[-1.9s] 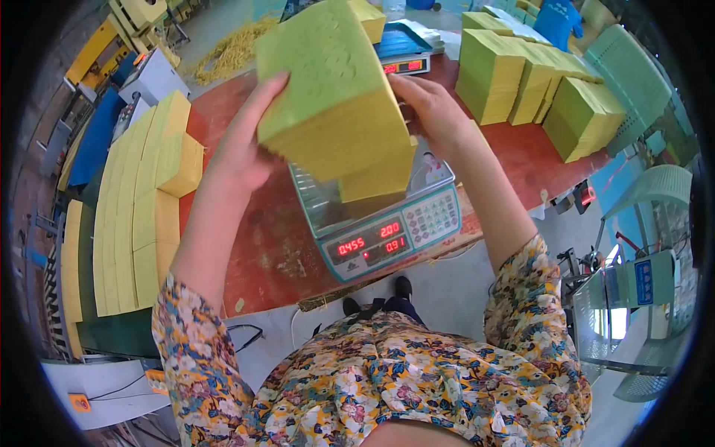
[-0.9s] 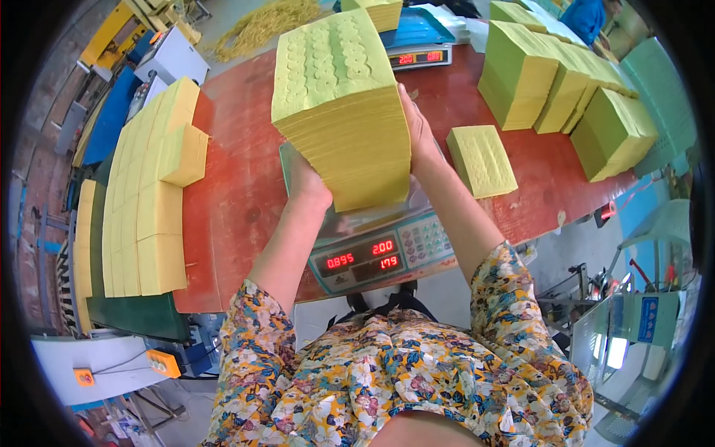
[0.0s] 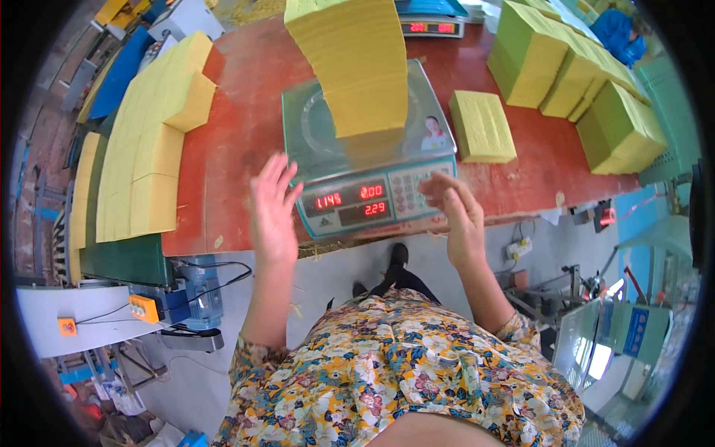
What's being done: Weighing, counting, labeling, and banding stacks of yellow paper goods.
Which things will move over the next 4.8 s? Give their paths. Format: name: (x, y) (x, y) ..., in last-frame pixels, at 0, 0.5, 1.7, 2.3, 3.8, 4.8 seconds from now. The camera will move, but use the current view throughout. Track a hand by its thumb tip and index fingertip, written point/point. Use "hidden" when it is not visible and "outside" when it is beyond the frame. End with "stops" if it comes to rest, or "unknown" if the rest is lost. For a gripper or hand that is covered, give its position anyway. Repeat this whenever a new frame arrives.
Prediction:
yellow paper stack: (349, 39) (349, 39) (333, 47) (362, 72) (570, 121) (612, 141)
yellow paper stack: (366, 106) (366, 106) (356, 122) (385, 154) (569, 168) (586, 159)
left hand: (248, 183)/(276, 156) (261, 265)/(279, 254) (317, 64)/(325, 62) (302, 10)/(331, 26) (604, 111)/(588, 115) (288, 169)/(275, 145)
right hand: (449, 192)/(433, 176) (404, 277)/(393, 268) (405, 84)/(401, 63) (427, 176)/(421, 171) (584, 195)/(583, 191) (388, 182)/(369, 170)

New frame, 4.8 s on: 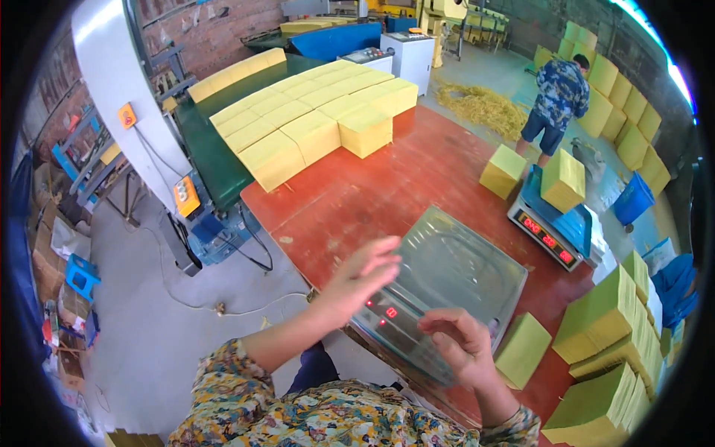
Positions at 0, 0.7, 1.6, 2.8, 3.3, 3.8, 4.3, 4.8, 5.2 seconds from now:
yellow paper stack: (365, 130) (365, 126) (366, 160) (315, 262) (313, 262) (311, 265) (307, 270) stops
left hand: (392, 268)/(398, 242) (346, 122)/(346, 117) (368, 138)/(377, 127) (306, 243)/(321, 245) (308, 243)/(319, 243) (305, 247)/(320, 246) (303, 254)/(321, 250) stops
right hand: (437, 335)/(434, 317) (368, 125)/(378, 119) (383, 152)/(391, 155) (331, 299)/(341, 297) (311, 316)/(312, 316) (320, 321)/(319, 318) (336, 307)/(340, 308) (342, 306)/(345, 306) (298, 307)/(302, 307)

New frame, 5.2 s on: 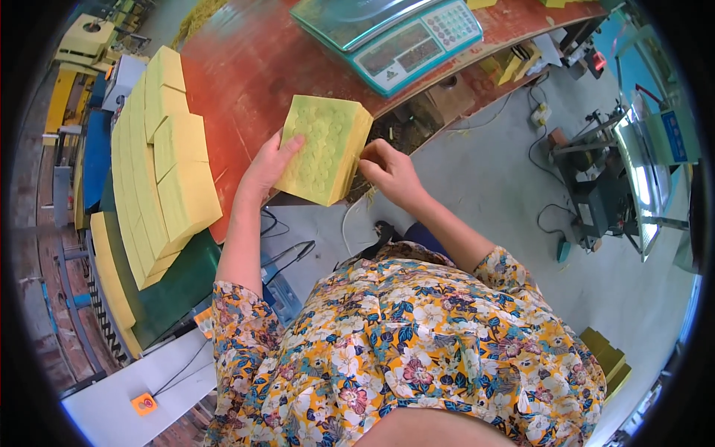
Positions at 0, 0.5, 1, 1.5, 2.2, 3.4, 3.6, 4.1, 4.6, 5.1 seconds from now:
yellow paper stack: (323, 149) (319, 148) (297, 133) outside outside outside outside stops
left hand: (303, 136)/(304, 130) (296, 140)/(299, 134) (241, 142)/(265, 131) outside outside (257, 65)/(268, 70) (227, 25)/(233, 29) outside outside outside
right hand: (367, 162)/(368, 163) (372, 177)/(365, 170) (354, 157)/(331, 131) outside outside (318, 8)/outside outside outside outside outside

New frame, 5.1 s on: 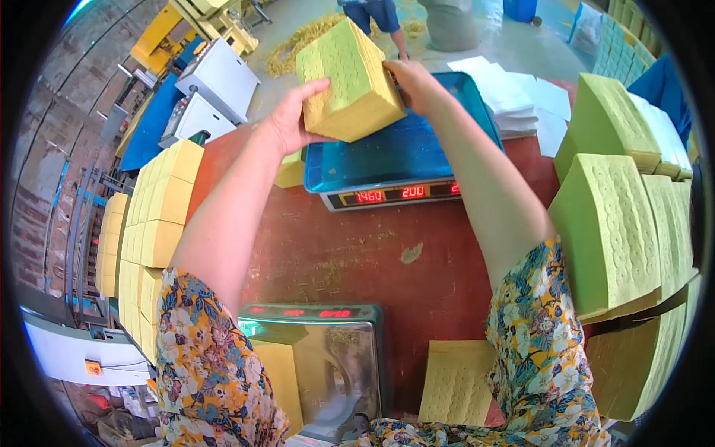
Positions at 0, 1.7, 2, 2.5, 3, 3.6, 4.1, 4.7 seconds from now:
yellow paper stack: (276, 386) (276, 386) (276, 386) (276, 386) (276, 386) (276, 386) (276, 386) (346, 371)
yellow paper stack: (349, 80) (359, 445) outside (421, 420) (354, 303) (384, 273) (380, 273) (376, 253)
left hand: (326, 80)/(338, 87) outside/(377, 412) (359, 445)/(378, 419) (329, 385)/(376, 403) (288, 273)/(322, 277) (334, 250)/(356, 260) (331, 263)/(351, 268) (319, 268)/(328, 235)
right hand: (380, 68)/(378, 70) (404, 435)/(386, 395) outside/(378, 405) (449, 426)/(432, 391) (423, 310)/(409, 259) (418, 272)/(421, 246) (395, 273)/(415, 250) (465, 214)/(428, 202)

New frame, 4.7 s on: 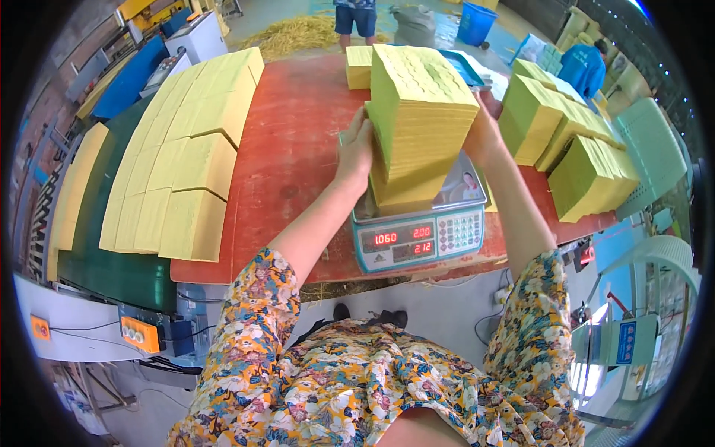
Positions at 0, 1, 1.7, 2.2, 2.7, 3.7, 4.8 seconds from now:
yellow paper stack: (408, 184) (387, 177) stops
yellow paper stack: (419, 106) (383, 114) stops
thin sheaf of yellow paper: hidden hidden hidden hidden hidden (507, 217) (365, 57)
left hand: (371, 119)/(372, 107) (319, 130)/(325, 122) (270, 234)/(273, 212) (269, 170)/(263, 139) (495, 222)/(512, 206) (513, 243)/(513, 238) (333, 50)/(323, 70)
right hand: (472, 91)/(444, 93) (465, 124)/(448, 117) (479, 259)/(465, 254) (472, 268)/(460, 265) (515, 208)/(518, 199) (533, 247)/(518, 241) (398, 50)/(404, 32)

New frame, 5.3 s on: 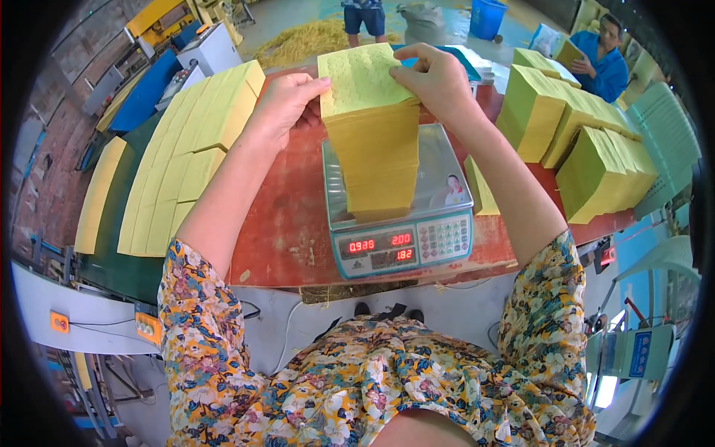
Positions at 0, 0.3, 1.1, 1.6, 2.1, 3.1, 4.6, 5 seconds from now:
yellow paper stack: (380, 188) (380, 188) (380, 188) (380, 188) (383, 205) (544, 199) (556, 199) (556, 199)
yellow paper stack: (372, 132) (372, 132) (372, 132) (372, 132) (372, 147) (541, 160) (584, 172) (584, 172)
thin sheaf of yellow paper: (363, 78) (359, 77) (344, 79) (334, 81) (343, 116) (514, 139) hidden hidden
left hand: (330, 79)/(322, 98) (313, 70)/(316, 97) (254, 169)/(267, 191) (280, 65)/(306, 89) (341, 103)/(360, 122) (530, 138)/(528, 149) (330, 225)/(332, 218) (196, 230)/(186, 217)
right hand: (394, 76)/(401, 63) (407, 69)/(409, 61) (462, 165)/(454, 159) (415, 131)/(404, 128) (430, 192)/(438, 175) (558, 196)/(540, 199) (444, 264)/(434, 264) (260, 292)/(256, 295)

